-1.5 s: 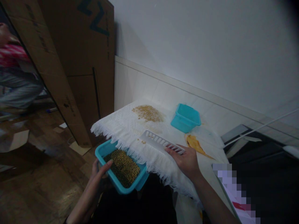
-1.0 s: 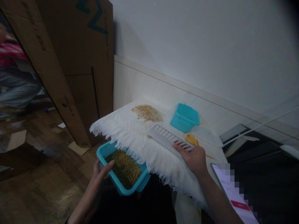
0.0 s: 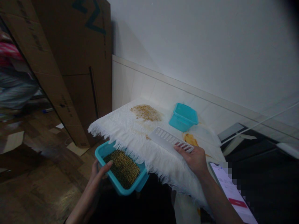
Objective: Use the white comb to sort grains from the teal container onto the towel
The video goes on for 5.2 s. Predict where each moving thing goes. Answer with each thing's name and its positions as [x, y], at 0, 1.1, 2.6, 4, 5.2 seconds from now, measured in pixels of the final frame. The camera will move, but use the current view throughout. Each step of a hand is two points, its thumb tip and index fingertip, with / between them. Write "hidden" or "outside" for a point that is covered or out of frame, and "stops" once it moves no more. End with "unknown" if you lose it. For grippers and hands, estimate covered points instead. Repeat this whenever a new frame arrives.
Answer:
white slotted comb: [171, 142] [165, 143] [165, 145] [172, 138] [154, 118]
right hand: [173, 145]/[174, 148] [168, 147]/[169, 149] [169, 147]/[168, 149] [173, 143]/[173, 146] [156, 122]/[159, 123]

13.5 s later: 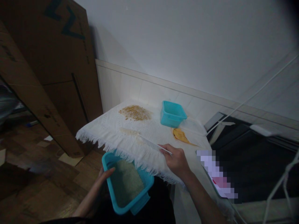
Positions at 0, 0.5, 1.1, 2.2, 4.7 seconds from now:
white slotted comb: [154, 145] [151, 143] [146, 145] [154, 165] [130, 125]
teal container of rice: [128, 183] [126, 182] [125, 182] [125, 180] [112, 173]
left hand: [115, 166]/[112, 162] [114, 166]/[111, 161] [112, 165]/[111, 161] [113, 164]/[109, 161] [101, 163]/[97, 159]
right hand: [161, 150]/[156, 149] [157, 148]/[153, 149] [153, 148]/[149, 151] [167, 172]/[155, 167] [135, 132]/[133, 131]

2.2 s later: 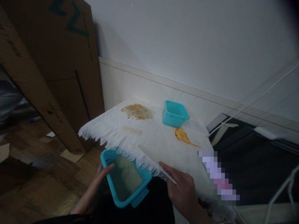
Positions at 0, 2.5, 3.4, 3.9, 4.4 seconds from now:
white slotted comb: [156, 164] [132, 124] [151, 137] [149, 152] [149, 142]
teal container of rice: [126, 177] [114, 170] [117, 170] stops
left hand: [114, 162]/[110, 159] [103, 160]/[98, 156] [108, 161]/[102, 155] [108, 159]/[101, 158] [107, 159]/[100, 158]
right hand: [169, 172]/[157, 166] [137, 130]/[135, 129] [155, 142]/[153, 145] [157, 156]/[149, 155] [154, 145]/[150, 148]

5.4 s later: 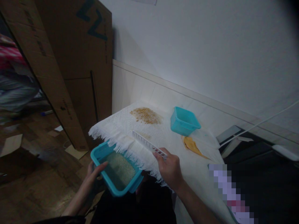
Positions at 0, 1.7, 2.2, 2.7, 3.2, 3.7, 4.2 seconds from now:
white slotted comb: [149, 145] [130, 161] [175, 140] [167, 137] [164, 144] [155, 142] [155, 145]
teal container of rice: [117, 169] [115, 169] [120, 171] [121, 172] [123, 173] hidden hidden
left hand: [109, 159]/[101, 157] [105, 159]/[100, 157] [114, 162]/[107, 157] unknown
right hand: [156, 151]/[151, 152] [145, 163]/[136, 160] [178, 146]/[177, 145] [169, 144]/[169, 144] [169, 151]/[166, 151] [161, 149]/[157, 153] [161, 151]/[157, 154]

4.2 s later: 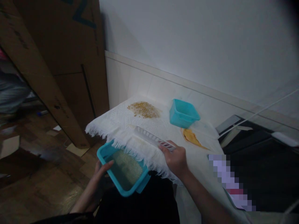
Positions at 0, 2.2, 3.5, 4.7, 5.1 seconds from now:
white slotted comb: [154, 139] [154, 145] [151, 127] [135, 130] [154, 141]
teal container of rice: hidden hidden [121, 167] [113, 163] [120, 165]
right hand: [160, 145]/[156, 148] [162, 148]/[155, 148] [156, 134]/[154, 134] [143, 135]/[140, 138] [159, 145]/[154, 146]

